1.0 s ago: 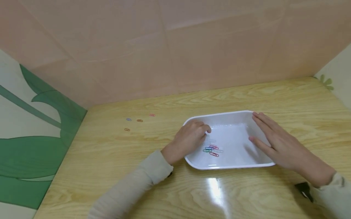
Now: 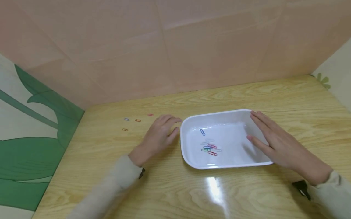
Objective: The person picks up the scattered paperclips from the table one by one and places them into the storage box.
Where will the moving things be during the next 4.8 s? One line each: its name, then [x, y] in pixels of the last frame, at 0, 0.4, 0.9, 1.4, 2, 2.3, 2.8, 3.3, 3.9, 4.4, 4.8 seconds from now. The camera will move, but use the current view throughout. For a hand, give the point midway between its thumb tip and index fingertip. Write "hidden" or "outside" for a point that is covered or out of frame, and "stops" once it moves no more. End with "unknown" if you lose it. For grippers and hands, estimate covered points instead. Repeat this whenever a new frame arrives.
red paperclip: [125, 130] [125, 130] [125, 130] [125, 130] [125, 130] [125, 130] hidden hidden hidden [129, 130] [135, 129]
left hand: [186, 125] [168, 127] [153, 131] [139, 131] [131, 133] [130, 133] [131, 132] [131, 135] [133, 135] [136, 132] [142, 131]

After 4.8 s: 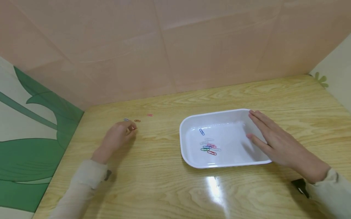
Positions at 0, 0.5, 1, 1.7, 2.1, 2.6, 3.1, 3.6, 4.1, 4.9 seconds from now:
red paperclip: [135, 129] [141, 128] [147, 128] [156, 128] [163, 128] [177, 128] [189, 130] [198, 132] [204, 133] [205, 137]
left hand: [142, 131] [148, 130] [154, 129] [162, 129] [170, 129] [183, 130] [196, 132] [204, 134] [210, 133] [211, 138]

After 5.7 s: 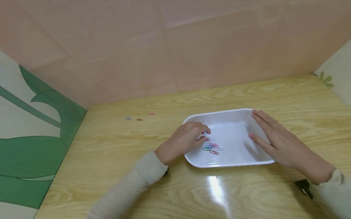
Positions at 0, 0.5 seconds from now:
left hand: [214, 136] [206, 127]

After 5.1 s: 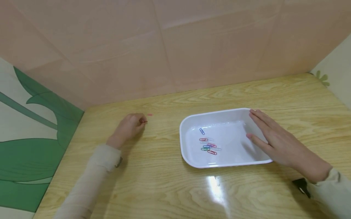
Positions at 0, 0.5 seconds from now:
red paperclip: [145, 122] [152, 120]
left hand: [151, 123] [159, 122]

